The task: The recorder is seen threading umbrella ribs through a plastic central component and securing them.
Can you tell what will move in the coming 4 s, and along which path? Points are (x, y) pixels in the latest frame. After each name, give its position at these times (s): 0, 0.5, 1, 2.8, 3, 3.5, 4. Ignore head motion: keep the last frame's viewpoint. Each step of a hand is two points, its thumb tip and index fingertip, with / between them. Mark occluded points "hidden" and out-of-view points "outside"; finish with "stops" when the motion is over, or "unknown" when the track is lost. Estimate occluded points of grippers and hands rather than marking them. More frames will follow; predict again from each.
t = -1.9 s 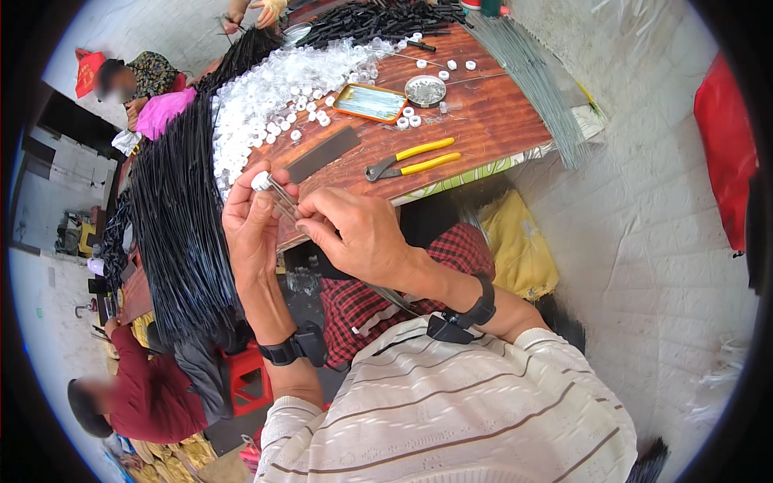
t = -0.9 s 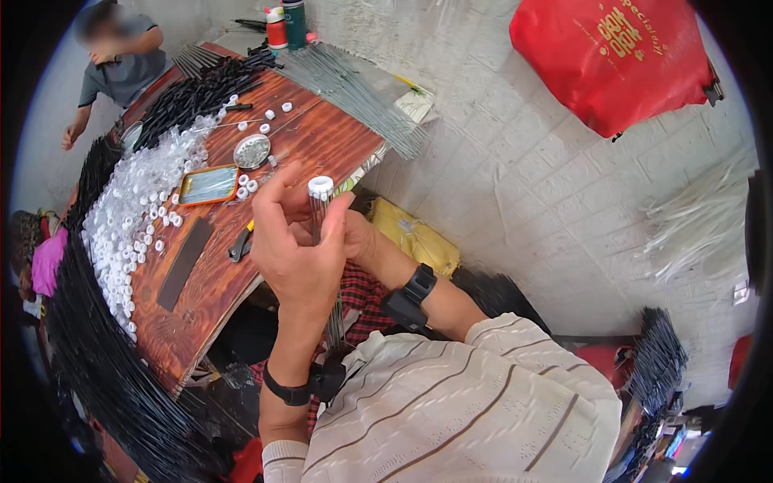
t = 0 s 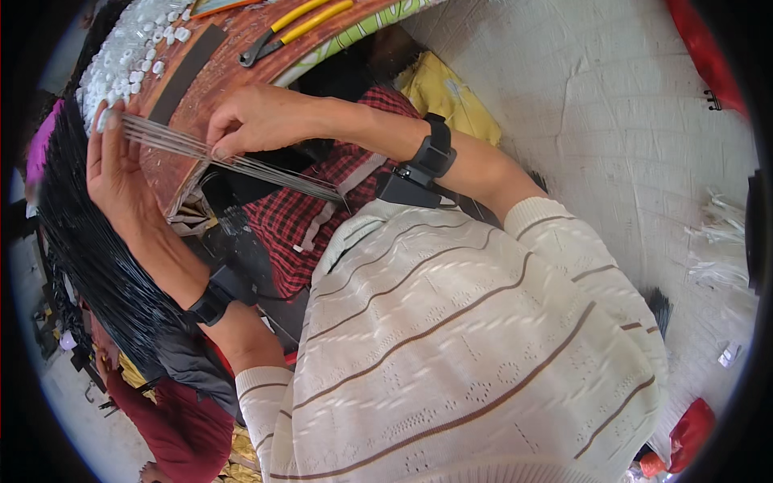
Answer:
bundle of metal umbrella ribs with white plastic hub: (223, 159) (204, 204) (181, 206) (206, 204) (206, 207) (204, 209) (188, 215)
left hand: (114, 116)/(109, 104) (84, 213)/(75, 188) (90, 220)/(81, 190) (87, 202)/(82, 190) (87, 209)/(80, 193) (85, 223)/(76, 201) (94, 219)/(83, 188)
right hand: (221, 156)/(218, 149) (217, 207)/(206, 199) (227, 209)/(224, 203) (338, 209)/(338, 203) (338, 209)/(338, 204) (350, 194)/(335, 189) (209, 208)/(204, 195)

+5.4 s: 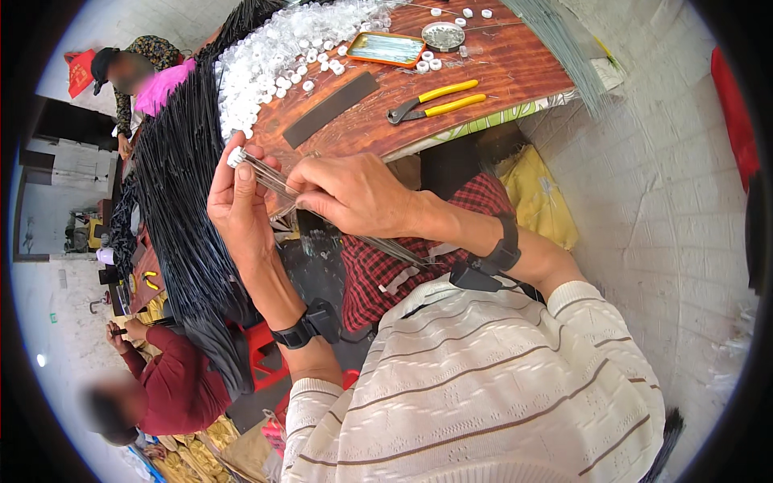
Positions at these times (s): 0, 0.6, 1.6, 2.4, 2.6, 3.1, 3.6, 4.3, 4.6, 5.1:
bundle of metal umbrella ribs with white plastic hub: (290, 191) (324, 215) (307, 239) (306, 259) (305, 259) (292, 250) (301, 248) (305, 240) (298, 240) (306, 241)
single hinged metal umbrella rib: hidden (344, 187) (370, 213) (455, 181) (429, 191) (367, 216) (399, 185) (415, 209) (361, 205) (364, 212)
left hand: (245, 164)/(240, 137) (229, 168)/(225, 145) (196, 209)/(193, 191) (193, 258)/(192, 248) (194, 255)/(191, 243) (170, 242)/(163, 222) (179, 232)/(174, 208) (191, 223)/(182, 196) (189, 222)/(181, 195) (213, 218)/(206, 190)
right hand: (307, 202)/(306, 187) (351, 202)/(346, 191) (390, 232)/(380, 218) (448, 197)/(448, 174) (417, 229)/(409, 213) (396, 236)/(392, 229) (414, 222)/(407, 218) (406, 200)/(397, 199) (393, 237)/(386, 237) (386, 237)/(375, 233)

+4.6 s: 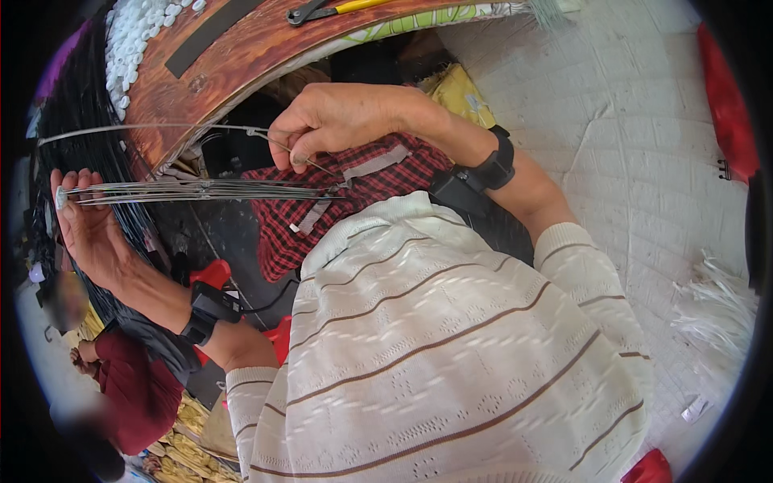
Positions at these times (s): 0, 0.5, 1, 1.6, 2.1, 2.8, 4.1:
bundle of metal umbrella ribs with white plastic hub: (193, 191) (191, 190) (191, 182) (193, 176) (216, 188) (221, 179) (215, 155)
single hinged metal umbrella rib: (256, 132) (260, 139) (214, 91) (159, 98) (133, 121) (132, 111) (153, 50)
left hand: (73, 205)/(66, 174) (88, 192)/(84, 158) (92, 168)/(91, 130) (100, 155)/(101, 110) (95, 165)/(99, 114) (99, 152)/(102, 109) (115, 120)/(111, 90)
right hand: (299, 167)/(291, 167) (290, 167)/(276, 165) (223, 113)/(224, 129) (149, 144)/(159, 123) (143, 154)/(160, 137) (142, 139)/(161, 122) (124, 90)/(124, 94)

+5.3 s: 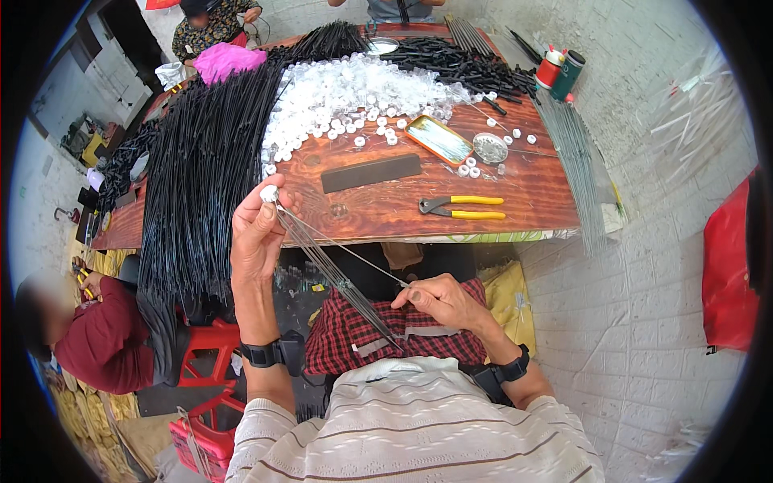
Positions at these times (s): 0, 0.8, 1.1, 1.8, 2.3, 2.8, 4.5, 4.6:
single hinged metal umbrella rib: (399, 281) (402, 285) (402, 286) (404, 285) (405, 287) (406, 286) (369, 294) (369, 294)
left hand: (269, 208)/(281, 177) (268, 212)/(279, 179) (267, 213)/(279, 180) (268, 216)/(280, 182) (267, 216)/(278, 181) (269, 217)/(280, 182) (264, 225)/(271, 189) (263, 224)/(270, 189)
right hand: (410, 296)/(401, 304) (412, 299)/(403, 304) (412, 300)/(403, 305) (413, 297)/(405, 301) (414, 300)/(406, 303) (414, 299)/(405, 303) (377, 308)/(376, 306) (377, 308)/(376, 307)

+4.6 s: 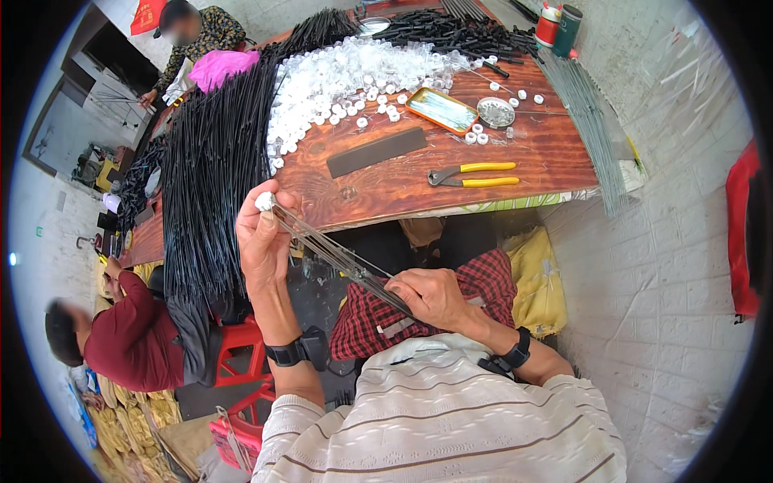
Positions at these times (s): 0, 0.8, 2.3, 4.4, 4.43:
bundle of metal umbrella ribs with white plastic hub: (347, 263) (328, 270) (339, 264) (343, 254) (343, 254)
single hinged metal umbrella rib: (386, 274) hidden (319, 209) (431, 171) (431, 171)
left hand: (269, 217)/(273, 182) (249, 246)/(252, 191) (262, 219)/(267, 178) (265, 196)/(266, 168) (266, 197)/(268, 168)
right hand: (395, 287)/(394, 286) (383, 298)/(395, 298) (331, 244)/(336, 237) (365, 263)/(374, 259) (366, 263)/(375, 259)

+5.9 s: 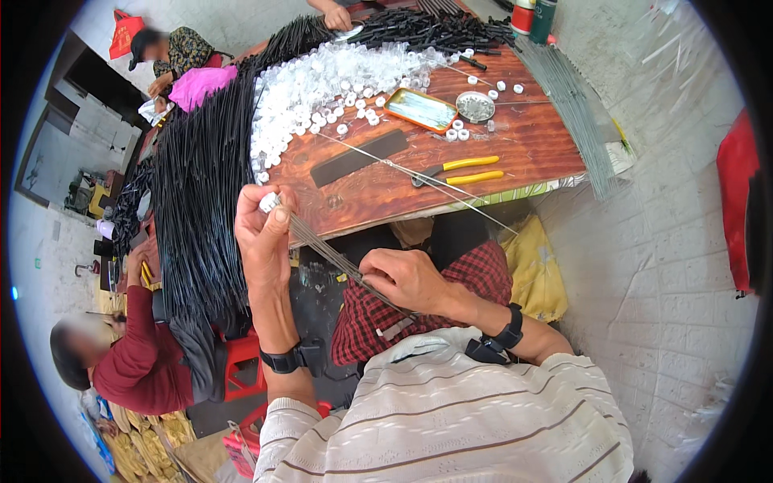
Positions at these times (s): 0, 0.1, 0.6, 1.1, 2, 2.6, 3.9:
bundle of metal umbrella ribs with white plastic hub: (341, 262) (344, 259) (363, 257) (373, 257) (376, 256) (380, 255) (383, 263)
single hinged metal umbrella rib: (413, 173) (413, 173) (422, 178) (431, 183) (424, 151) (434, 156) hidden
left hand: (287, 208)/(273, 191) (292, 206)/(276, 189) (328, 196)/(308, 176) (319, 182)/(324, 147) (317, 172)/(341, 147) (325, 166)/(334, 148) (326, 168)/(331, 140)
right hand: (371, 275)/(372, 268) (373, 257)/(371, 250) (342, 189)/(343, 182) (443, 196)/(447, 189) (446, 157)/(440, 150) (368, 191)/(347, 173) (578, 122)/(580, 118)

